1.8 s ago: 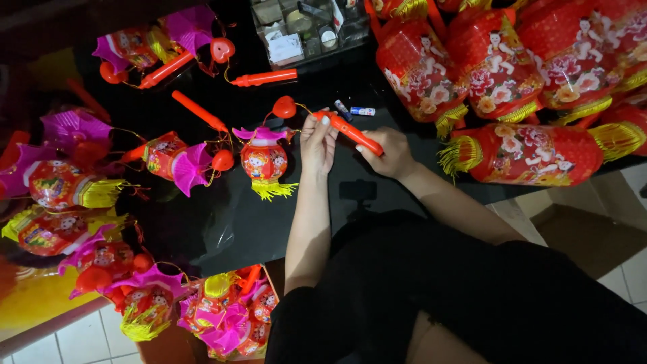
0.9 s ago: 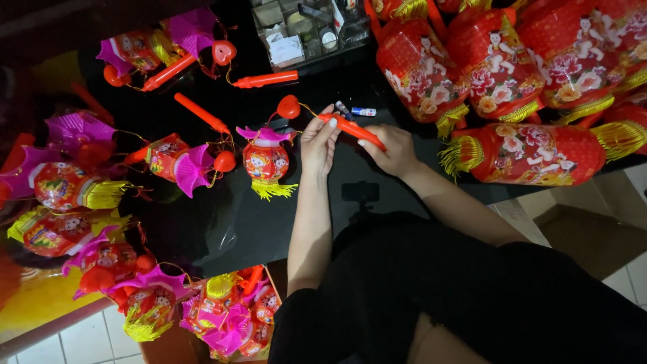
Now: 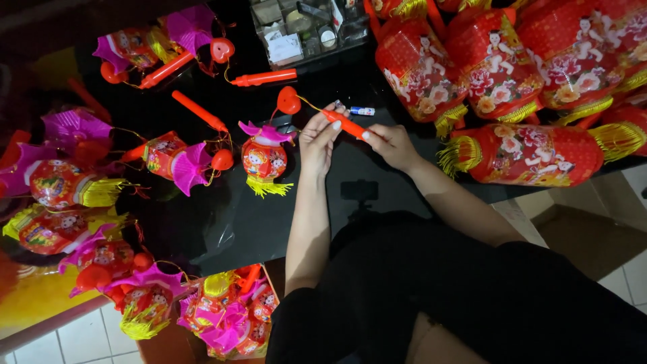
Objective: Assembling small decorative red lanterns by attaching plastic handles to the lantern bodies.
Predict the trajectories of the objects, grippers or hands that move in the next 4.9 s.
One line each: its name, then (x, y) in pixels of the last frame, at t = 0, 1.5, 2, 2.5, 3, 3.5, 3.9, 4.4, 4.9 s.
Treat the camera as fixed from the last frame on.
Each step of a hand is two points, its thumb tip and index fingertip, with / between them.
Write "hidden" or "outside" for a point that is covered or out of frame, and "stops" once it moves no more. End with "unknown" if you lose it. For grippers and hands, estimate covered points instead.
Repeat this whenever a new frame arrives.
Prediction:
small red lantern with pink top and handle: (264, 159) (265, 158) (265, 156) (265, 157) (265, 157) (265, 156) (268, 152) (268, 152) (282, 145)
left hand: (342, 124)/(334, 105) (343, 123)/(331, 102) (346, 122)/(339, 105) (347, 121)/(342, 104) (352, 130)/(344, 109) (355, 130)/(351, 119) (357, 132)/(352, 114) (356, 132)/(351, 123) (311, 161)/(260, 117)
right hand: (365, 134)/(363, 137) (363, 132)/(359, 126) (360, 133)/(362, 125) (362, 127)/(361, 126) (365, 131)/(359, 122) (363, 136)/(362, 122) (366, 141)/(366, 121) (369, 137)/(367, 115) (374, 125)/(366, 128)

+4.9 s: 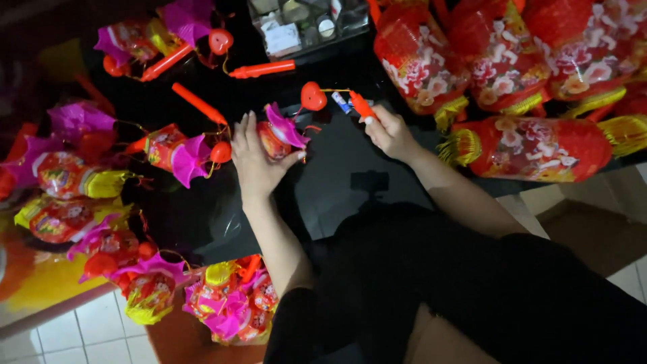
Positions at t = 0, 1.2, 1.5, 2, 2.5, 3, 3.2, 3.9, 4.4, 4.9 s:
small red lantern with pink top and handle: (275, 140) (326, 151) (329, 151) (338, 167) (348, 174) (342, 170) (349, 168) (289, 154) (291, 155) (272, 163)
left hand: (304, 157)/(251, 112) (315, 163)/(322, 144) (323, 164)/(324, 142) (360, 193)/(335, 162) (355, 208)/(340, 185) (370, 195)/(346, 156) (360, 188)/(337, 156) (356, 180)/(351, 169) (364, 145)/(369, 137) (336, 137)/(331, 123)
right hand: (369, 119)/(361, 122) (368, 126)/(361, 135) (368, 125)/(359, 127) (368, 162)/(372, 154) (398, 192)/(381, 169) (384, 165)/(383, 149) (384, 151)/(377, 145) (369, 130)/(367, 149) (369, 146)/(375, 166) (369, 141)/(361, 135)

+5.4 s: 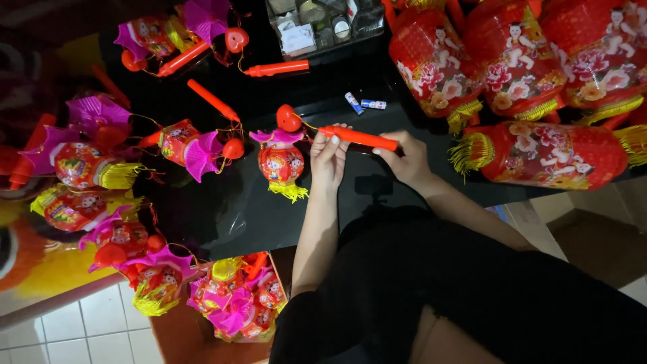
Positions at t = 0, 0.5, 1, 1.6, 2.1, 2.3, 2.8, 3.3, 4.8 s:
small red lantern with pink top and handle: (281, 162) (277, 165) (277, 165) (275, 167) (277, 170) (278, 171) (281, 181) (279, 192) (225, 307)
left hand: (338, 138)/(335, 124) (334, 136)/(334, 123) (334, 134)/(334, 122) (332, 134)/(334, 122) (346, 138)/(345, 124) (352, 152)/(351, 132) (356, 171)/(347, 145) (317, 190)/(266, 169) (174, 266)/(119, 304)
right hand: (377, 147)/(380, 135) (382, 142)/(386, 153) (382, 144)/(384, 137) (376, 148)/(379, 145) (375, 149)/(376, 137) (386, 147)/(377, 145) (385, 152)/(372, 151) (337, 161)/(332, 160) (281, 278)/(271, 277)

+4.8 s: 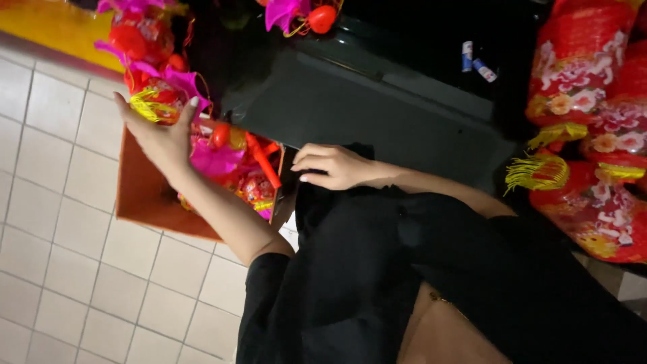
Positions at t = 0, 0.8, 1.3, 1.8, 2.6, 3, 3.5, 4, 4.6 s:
small red lantern with pink top and handle: (162, 97) outside (354, 7) (474, 98) (504, 87) (487, 86) (509, 102) (482, 127) (501, 101)
left hand: (193, 99)/(116, 99) outside (363, 38)/outside (448, 131)/(466, 73) (437, 101)/(451, 96) (480, 67)/(464, 71) (426, 52)/(430, 57) (483, 98)/(497, 85) (497, 54)/(513, 51)
right hand: (302, 177)/(292, 170) (349, 130)/(343, 122) (423, 104)/(506, 28) (516, 146)/(615, 54) (521, 121)/outside (463, 115)/(575, 73) (505, 129)/(612, 75) (531, 152)/(560, 57) (527, 138)/(591, 49)

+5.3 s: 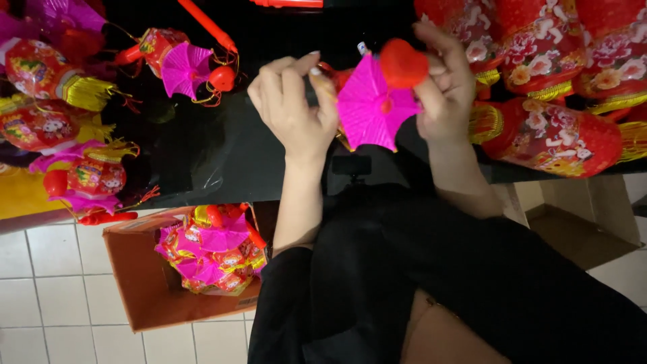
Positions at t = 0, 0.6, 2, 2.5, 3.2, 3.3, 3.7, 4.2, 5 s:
small red lantern with pink top and handle: (372, 106) (364, 90) (345, 94) (362, 85) (366, 89) (366, 89) (372, 94) (369, 94) (383, 101)
left hand: (313, 69)/(316, 63) (376, 136)/(358, 82) (340, 103)/(353, 74) (337, 89)/(365, 88) (374, 129)/(369, 108) (371, 134)/(364, 116) (386, 136)/(378, 113) (383, 137)/(378, 96) (373, 141)/(371, 116)
right hand: (411, 69)/(425, 28) (406, 63)/(405, 47) (403, 106)/(406, 65) (378, 95)/(385, 49) (381, 114)/(403, 45) (384, 110)/(407, 44) (381, 117)/(405, 59) (373, 126)/(397, 56) (372, 124)/(417, 58)

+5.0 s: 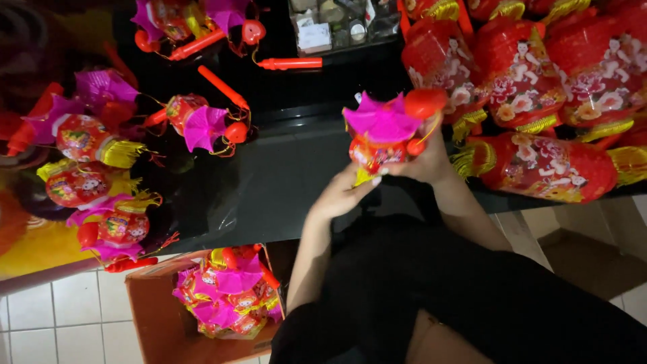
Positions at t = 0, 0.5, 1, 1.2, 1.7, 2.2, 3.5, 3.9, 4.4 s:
small red lantern with pink top and handle: (380, 144) (353, 132) (329, 112) (329, 127) (358, 150) (375, 127) (380, 197) (385, 188) (318, 160)
left hand: (374, 180)/(371, 157) (353, 152)/(338, 114) (321, 133)/(317, 98) (324, 146)/(319, 110) (363, 179)/(342, 129) (367, 164)/(347, 139) (290, 148)/(336, 131) (379, 217)/(386, 177) (316, 162)/(311, 148)
right hand: (372, 164)/(406, 106) (360, 146)/(384, 77) (409, 90)/(404, 69) (402, 115)/(399, 101) (440, 103)/(439, 85) (405, 131)/(402, 99) (447, 169)/(429, 148) (428, 135)/(412, 123) (392, 134)/(381, 139)

